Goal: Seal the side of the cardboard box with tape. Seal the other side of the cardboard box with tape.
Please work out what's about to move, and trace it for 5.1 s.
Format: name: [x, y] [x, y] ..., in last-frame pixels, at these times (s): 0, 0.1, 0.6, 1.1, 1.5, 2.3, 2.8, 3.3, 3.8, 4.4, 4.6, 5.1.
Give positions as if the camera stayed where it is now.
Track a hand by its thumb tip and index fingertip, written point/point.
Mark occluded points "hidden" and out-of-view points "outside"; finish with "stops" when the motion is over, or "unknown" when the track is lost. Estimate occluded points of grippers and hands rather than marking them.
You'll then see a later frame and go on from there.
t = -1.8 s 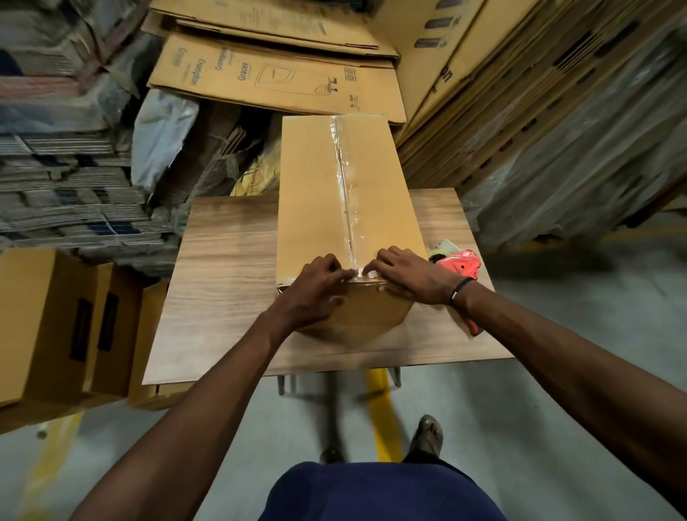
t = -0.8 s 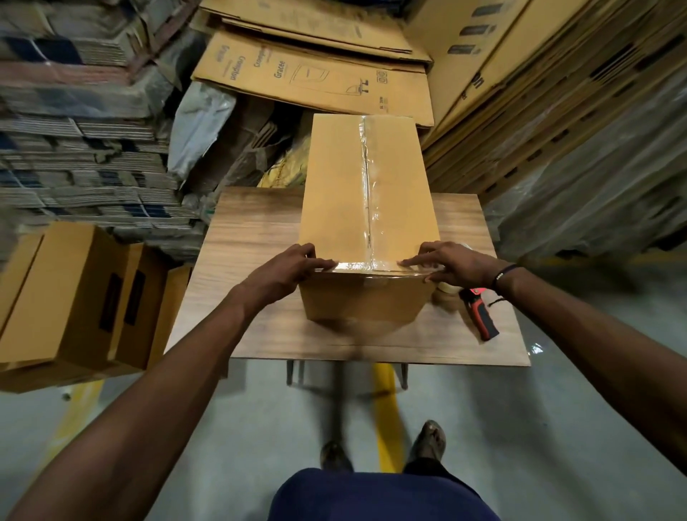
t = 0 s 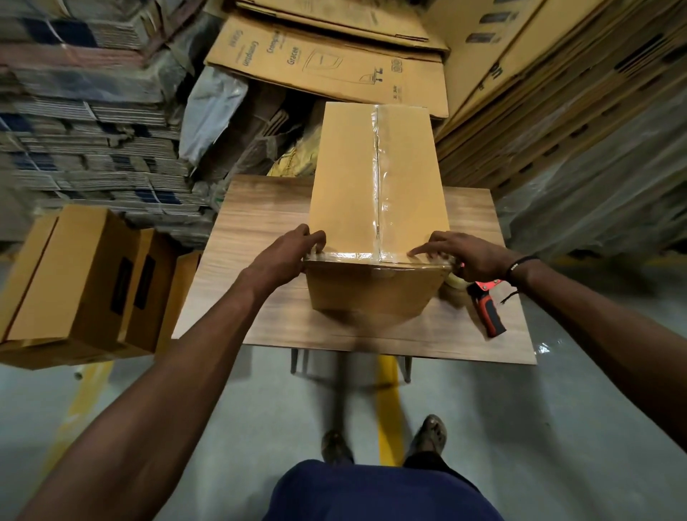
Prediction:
taped brown cardboard box: [378, 209] [378, 209] [378, 209] [378, 209] [378, 210] [378, 209] [351, 215] [317, 215] [312, 215] [314, 200] [311, 201] [318, 202]
left hand: [301, 271]/[320, 252] [303, 267]/[316, 249] [306, 264]/[313, 251] [365, 266]/[317, 245] [386, 251]/[305, 221] [354, 259]/[303, 235] [318, 274]/[305, 276] [297, 212]/[286, 234] [255, 184]/[220, 152] [239, 196]/[212, 178] [254, 217]/[222, 196] [243, 179]/[228, 147]
right hand: [461, 269]/[413, 253] [455, 268]/[413, 254] [457, 270]/[414, 255] [447, 274]/[412, 254] [403, 250]/[451, 232] [387, 251]/[455, 242] [406, 257]/[435, 230] [400, 221]/[416, 189] [309, 248]/[350, 222] [352, 225]/[353, 204] [363, 214]/[371, 194] [290, 221]/[338, 217]

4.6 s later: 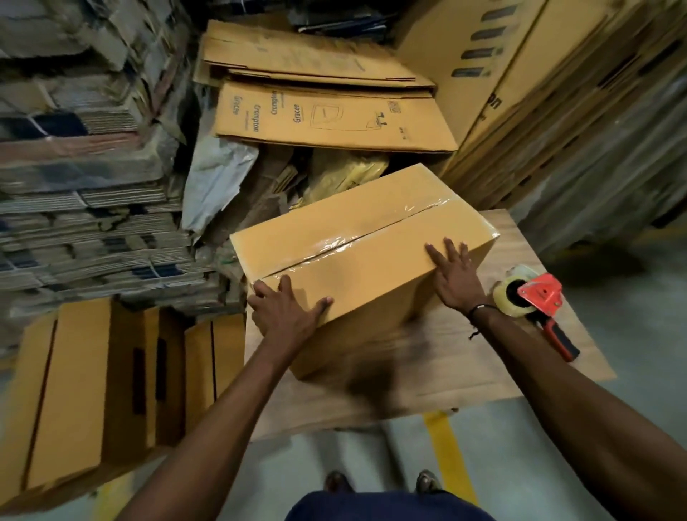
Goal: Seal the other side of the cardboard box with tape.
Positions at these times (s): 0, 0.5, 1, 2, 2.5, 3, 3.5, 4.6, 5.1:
taped brown cardboard box: [362, 260] [367, 259] [376, 259] [399, 241] [401, 235] stops
red and black tape dispenser: [537, 302] [537, 302] [537, 302] [537, 302] [532, 298] [519, 296] [551, 244] [369, 253] [414, 260]
left hand: [329, 297]/[282, 279] [304, 258]/[272, 224] [333, 296]/[298, 271] [384, 281]/[349, 268] [539, 254]/[537, 250] [515, 285]/[516, 288] [526, 277]/[541, 282] [353, 300]/[361, 292] [327, 293]/[331, 305]
right hand: [436, 270]/[431, 246] [363, 292]/[410, 277] [433, 266]/[448, 244] [449, 258]/[462, 241] [557, 304]/[569, 306] [544, 319]/[550, 320] [606, 229]/[594, 271] [422, 229]/[431, 276] [450, 239]/[460, 285]

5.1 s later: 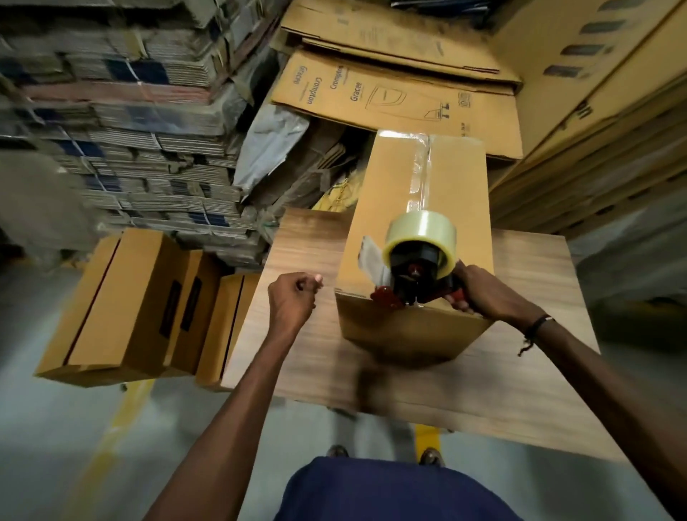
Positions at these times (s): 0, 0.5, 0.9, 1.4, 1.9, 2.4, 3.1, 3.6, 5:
taped brown cardboard box: [416, 236] [416, 236] [416, 236] [416, 243] [417, 240] [419, 242] [430, 247] [434, 246] [441, 242]
red and black tape dispenser: [416, 264] [422, 286] [423, 286] [409, 284] [505, 296] [500, 293] [539, 301] [546, 299] [532, 307]
left hand: [317, 274]/[320, 286] [328, 280]/[332, 288] [332, 301]/[325, 300] [355, 290]/[334, 283] [362, 287]/[329, 272] [441, 308]/[423, 275] [468, 293]/[470, 294] [486, 275]/[492, 315] [548, 268]/[514, 286]
right hand: [452, 252]/[452, 302] [458, 287]/[455, 313] [459, 291]/[461, 302] [449, 273]/[461, 304] [543, 301]/[544, 316] [536, 300]/[541, 318] [586, 289]/[592, 336] [589, 295]/[591, 334] [581, 290]/[591, 327]

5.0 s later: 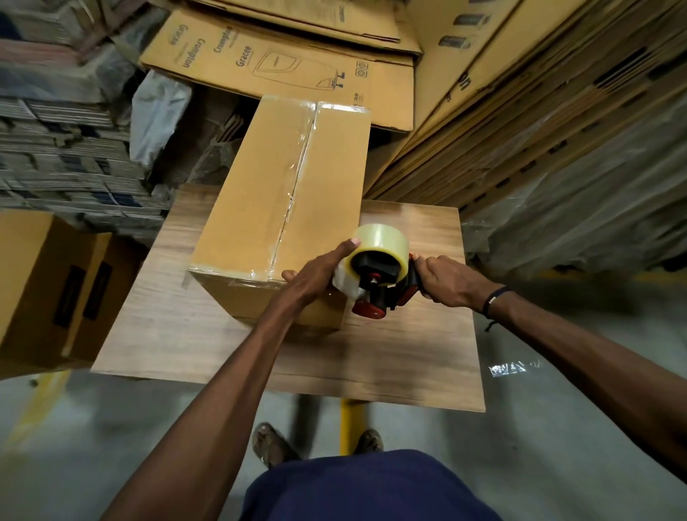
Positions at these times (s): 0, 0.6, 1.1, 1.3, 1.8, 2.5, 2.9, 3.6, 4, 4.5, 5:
red and black tape dispenser: [379, 273] [384, 275] [420, 277] [424, 293] [415, 306] [416, 318] stops
left hand: [359, 231]/[357, 252] [358, 242]/[349, 269] [345, 252]/[343, 269] [344, 255]/[342, 270] [340, 256]/[340, 271] [324, 259]/[335, 268] [325, 259]/[331, 265] [266, 274]/[271, 266] [256, 279]/[270, 263] [271, 283]/[271, 266] [206, 273]/[227, 252]
right hand: [414, 254]/[425, 289] [419, 257]/[433, 287] [442, 302]/[448, 314] [438, 325]/[441, 330] [425, 345]/[428, 348] [350, 280]/[348, 271] [335, 261]/[353, 270] [280, 277]/[278, 271] [279, 281]/[278, 269] [279, 287]/[280, 261] [300, 288]/[287, 264]

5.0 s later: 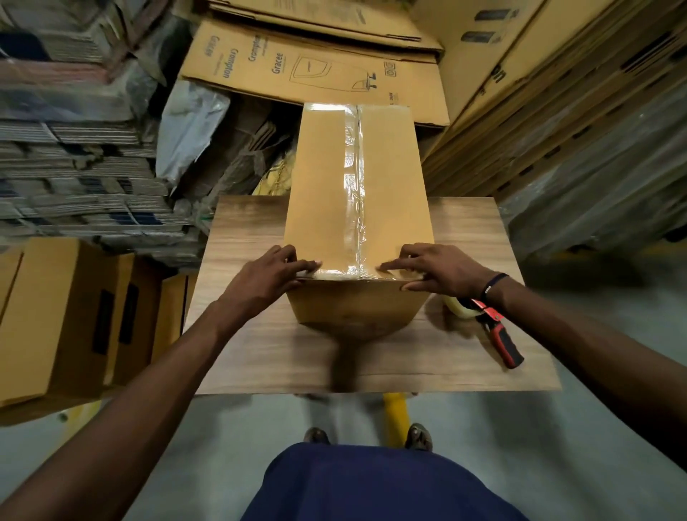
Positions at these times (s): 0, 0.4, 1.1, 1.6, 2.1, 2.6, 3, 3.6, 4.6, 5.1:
taped brown cardboard box: [357, 215] [357, 215] [357, 215] [357, 215] [357, 215] [358, 216] [358, 216] [358, 211] [345, 215] [335, 221]
left hand: [300, 280]/[318, 257] [288, 283]/[318, 260] [282, 285]/[296, 259] [286, 283]/[290, 259] [287, 277]/[291, 255] [356, 269]/[283, 255] [310, 278]/[280, 261] [360, 251]/[284, 222] [363, 258]/[347, 235] [360, 269]/[355, 264]
right hand: [400, 286]/[381, 263] [420, 290]/[389, 265] [442, 281]/[402, 263] [434, 292]/[400, 264] [431, 292]/[404, 265] [366, 267]/[431, 246] [398, 276]/[433, 246] [360, 238]/[432, 212] [381, 231]/[418, 213] [377, 233]/[406, 207]

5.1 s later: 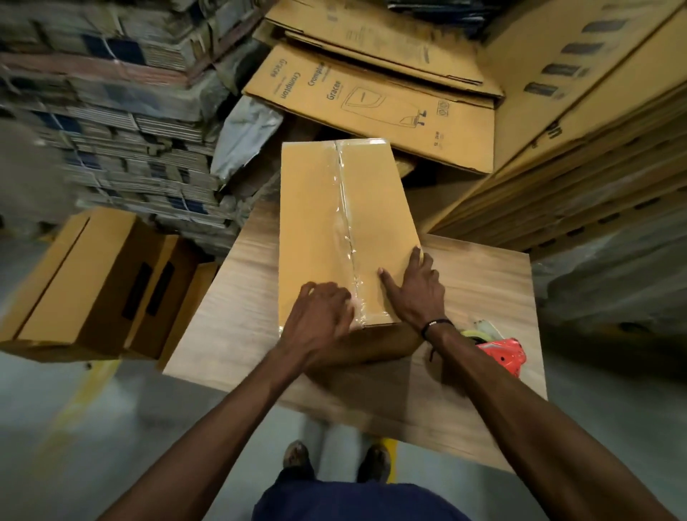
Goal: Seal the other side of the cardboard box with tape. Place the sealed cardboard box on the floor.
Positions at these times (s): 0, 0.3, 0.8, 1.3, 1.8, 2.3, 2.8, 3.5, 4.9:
taped brown cardboard box: [347, 249] [321, 267] [309, 272] [312, 262] [315, 263] [321, 263] [332, 271] [380, 259] outside
left hand: [350, 304]/[350, 297] [295, 276]/[290, 254] [255, 227]/[233, 205] [234, 230]/[224, 213] [203, 262]/[174, 254] [304, 285]/[275, 301] [335, 284]/[307, 301] [324, 278]/[295, 258] outside/[686, 394]
right hand: [382, 270]/[419, 250] [383, 272]/[401, 240] [276, 333]/[316, 283] [325, 326]/[333, 280] [349, 301]/[359, 271] [359, 260]/[365, 234] [355, 206]/[362, 194] [466, 234]/[475, 216] outside

